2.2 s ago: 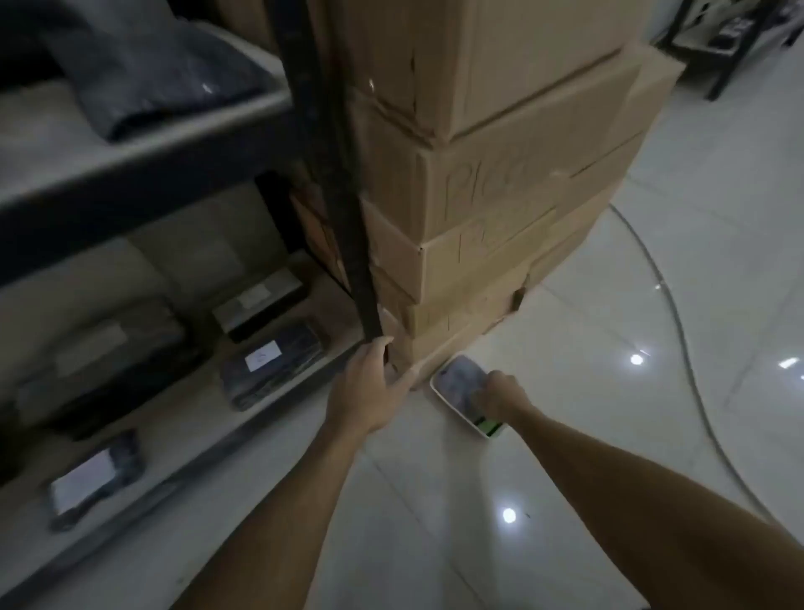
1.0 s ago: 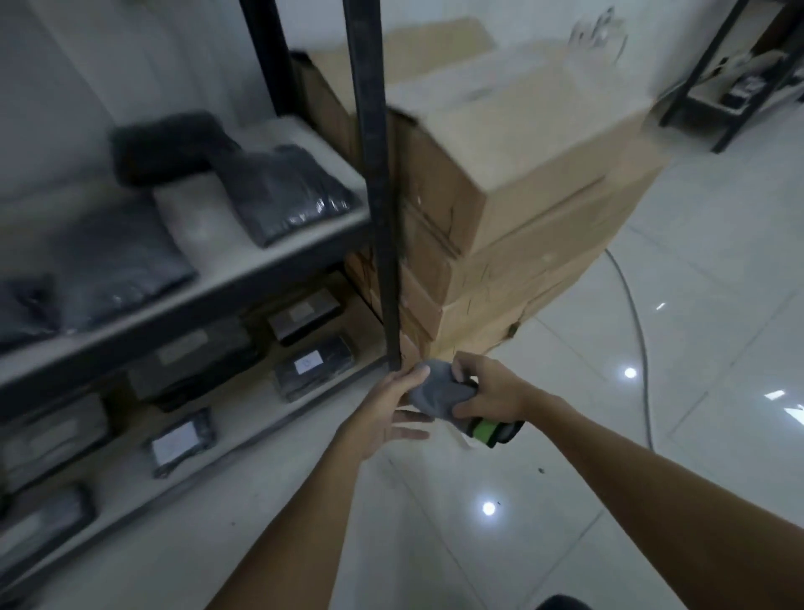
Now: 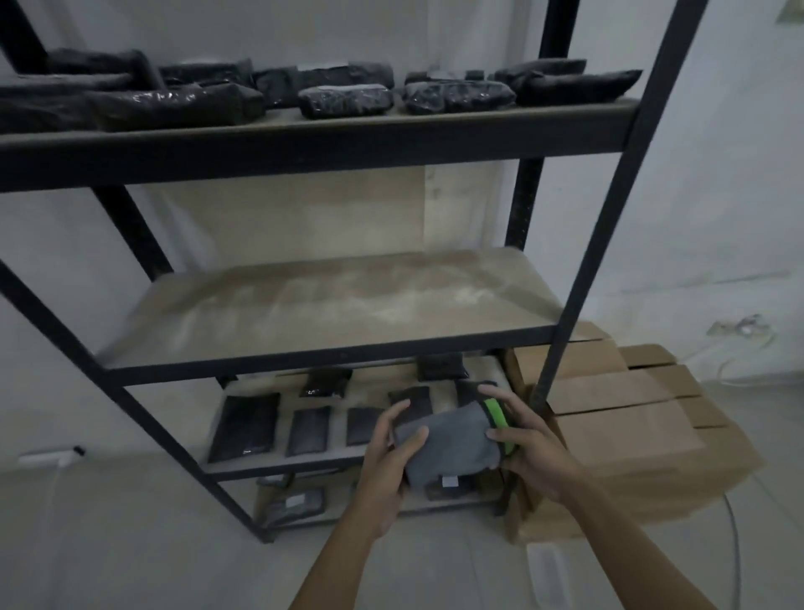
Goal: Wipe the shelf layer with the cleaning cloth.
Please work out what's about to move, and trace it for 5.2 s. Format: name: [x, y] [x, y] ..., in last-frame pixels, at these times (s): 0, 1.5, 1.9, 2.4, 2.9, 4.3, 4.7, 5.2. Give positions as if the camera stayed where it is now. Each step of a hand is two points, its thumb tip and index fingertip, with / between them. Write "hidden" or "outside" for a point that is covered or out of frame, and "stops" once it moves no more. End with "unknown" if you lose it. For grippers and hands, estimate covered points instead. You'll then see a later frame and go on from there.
gray cleaning cloth with green trim: [452, 443] [491, 257] [498, 249] [493, 239] [465, 246] [490, 252] [470, 275] [455, 281]
left hand: [433, 436]/[421, 412] [364, 316]/[358, 309] [363, 317]/[357, 311] [364, 317]/[359, 310] [364, 317]/[357, 311] [363, 317]/[355, 309] [361, 320]/[355, 310] [342, 319]/[334, 313]
right hand: [486, 436]/[476, 395] [491, 246]/[490, 239] [498, 250]/[505, 238] [492, 243]/[498, 227] [465, 245]/[463, 228] [496, 252]/[493, 238] [475, 270]/[468, 255] [458, 282]/[460, 266]

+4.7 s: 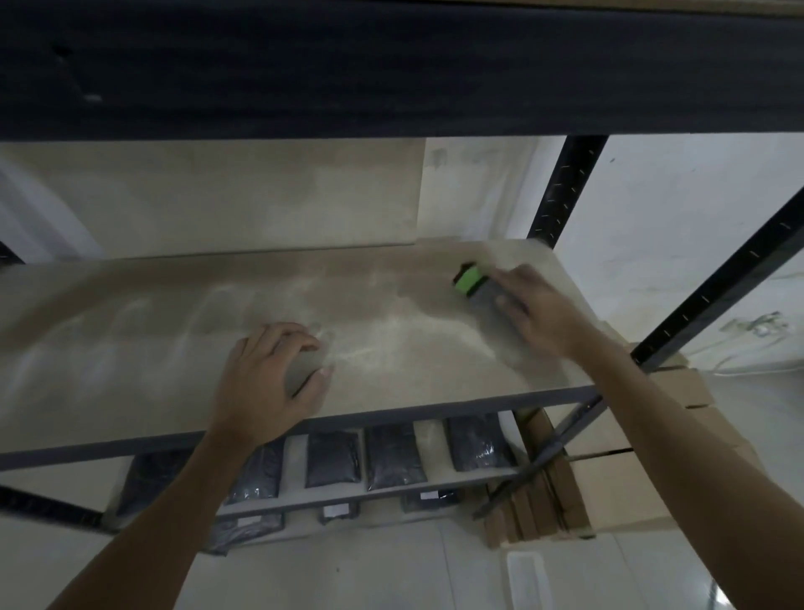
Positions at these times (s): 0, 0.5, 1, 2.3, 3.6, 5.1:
gray cleaning cloth with green trim: [490, 299] [467, 306] [479, 255] [367, 295] [406, 339] [374, 351]
left hand: [321, 371]/[311, 352] [286, 378]/[277, 359] [269, 377]/[265, 362] stops
right hand: [499, 296]/[487, 265] [472, 312]/[473, 281] [483, 259]/[484, 235] [374, 293]/[350, 277] [419, 345]/[402, 314] [382, 363]/[380, 333]

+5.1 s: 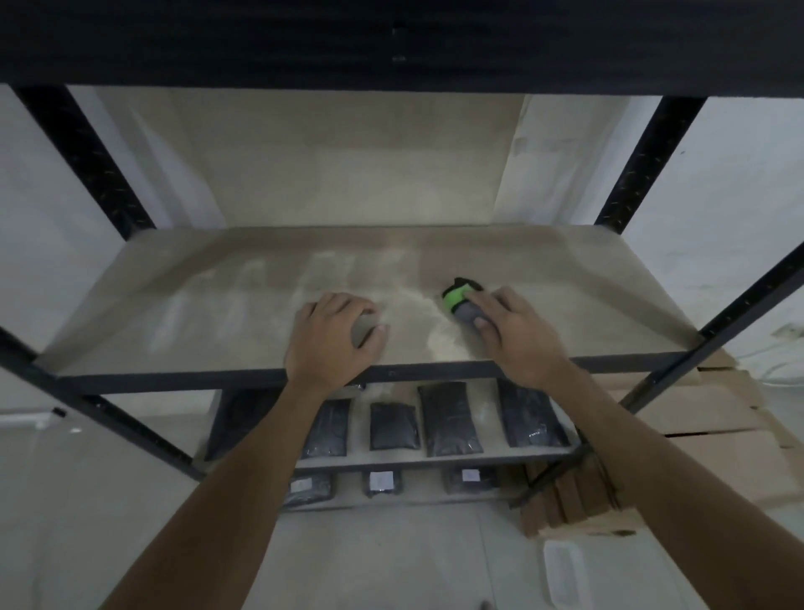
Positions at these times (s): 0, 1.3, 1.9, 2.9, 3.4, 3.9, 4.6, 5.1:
gray cleaning cloth with green trim: [469, 309] [435, 220] [400, 226] [373, 230] [377, 230] [349, 219] [330, 230] [382, 226]
left hand: [376, 327]/[369, 315] [255, 318]/[251, 315] [254, 319]/[247, 315] stops
right hand: [478, 318]/[472, 296] [441, 223]/[431, 202] [407, 233]/[389, 222] [383, 233]/[365, 218] [395, 230]/[371, 219] [368, 219]/[341, 210] [348, 236]/[323, 233] [395, 224]/[369, 219]

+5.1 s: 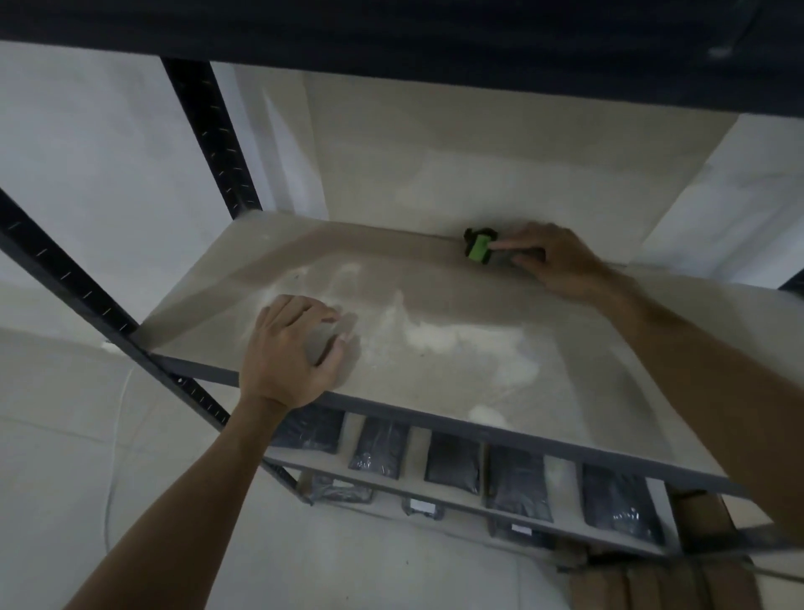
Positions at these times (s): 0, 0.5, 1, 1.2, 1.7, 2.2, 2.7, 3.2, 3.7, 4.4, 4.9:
gray cleaning cloth with green trim: [499, 252] [519, 294] [510, 354] [536, 321] [481, 377] [525, 311] [433, 316] [397, 296] [366, 293] [334, 248] [311, 281]
left hand: [339, 336]/[330, 323] [339, 334]/[331, 324] [342, 333]/[333, 323] [341, 334]/[334, 322] [340, 334]/[333, 324] [206, 289]/[212, 292] [222, 290]/[227, 288] [220, 294]/[227, 289] [222, 291]/[228, 290] [217, 293]/[223, 287] [213, 292]/[225, 287]
right hand: [515, 252]/[485, 241] [540, 309]/[517, 290] [530, 380]/[499, 356] [557, 338]/[530, 316] [493, 407]/[465, 381] [526, 325]/[539, 284] [437, 326]/[448, 330] [404, 306]/[404, 313] [375, 300]/[371, 291] [351, 252]/[347, 248] [326, 285]/[315, 282]

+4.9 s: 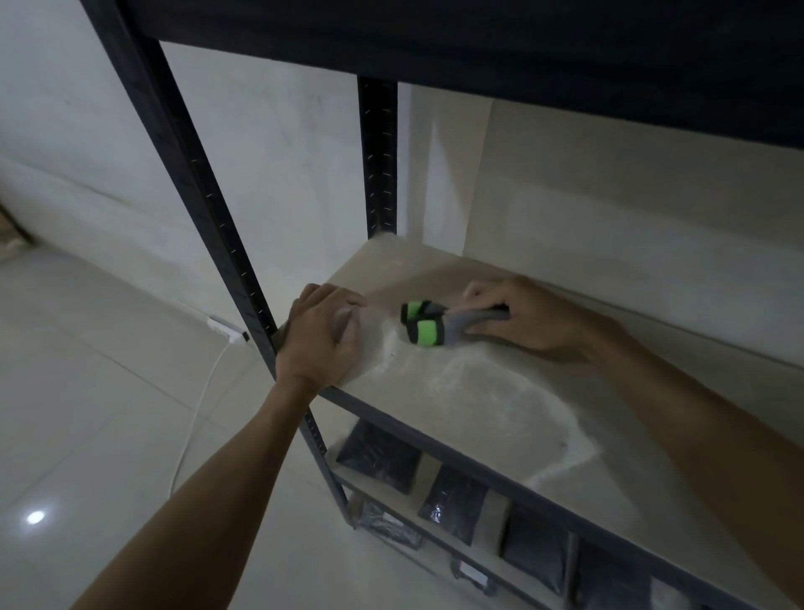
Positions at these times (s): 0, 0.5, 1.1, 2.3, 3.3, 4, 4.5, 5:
gray cleaning cloth with green trim: [450, 322] [447, 346] [507, 346] [671, 383] [586, 386] [508, 343] [454, 330] [400, 259]
left hand: [352, 313]/[361, 309] [350, 313]/[361, 309] [349, 318]/[360, 311] [352, 320]/[361, 312] [170, 189]/[212, 214] [207, 177]/[226, 237] [209, 176]/[222, 234] [211, 181]/[225, 242]
right hand: [466, 330]/[454, 323] [466, 362]/[443, 335] [518, 364]/[503, 340] [679, 404]/[691, 383] [593, 380]/[602, 371] [508, 339]/[507, 340] [462, 323]/[457, 328] [404, 271]/[406, 268]

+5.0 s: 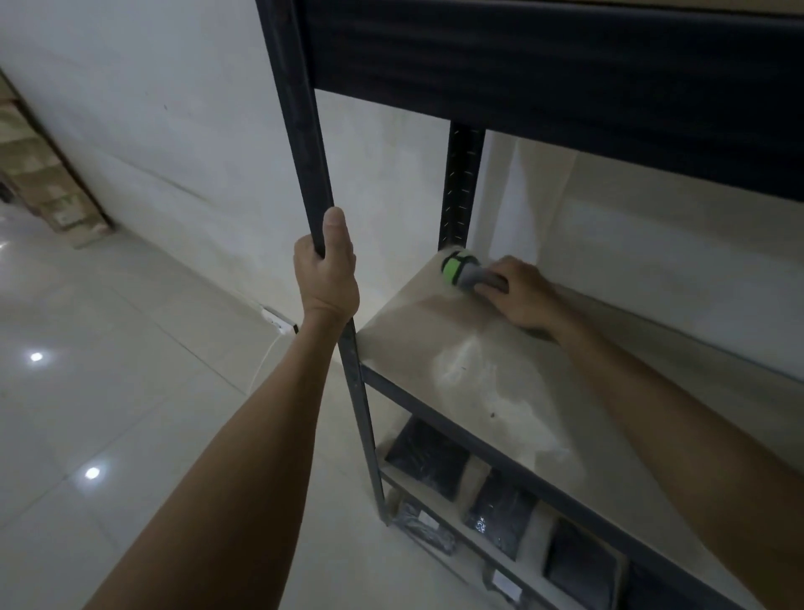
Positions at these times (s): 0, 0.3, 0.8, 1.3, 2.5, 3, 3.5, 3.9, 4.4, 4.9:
gray cleaning cloth with green trim: [474, 275] [473, 242] [442, 256] [409, 284] [434, 356] [514, 332] [485, 390] [526, 395] [542, 357] [424, 360]
right hand: [477, 287]/[479, 284] [485, 253]/[483, 248] [449, 266]/[447, 257] [421, 295]/[413, 288] [450, 368]/[438, 361] [514, 345]/[509, 341] [493, 404]/[489, 403] [526, 419]/[527, 393] [528, 351]/[557, 344] [425, 366]/[439, 376]

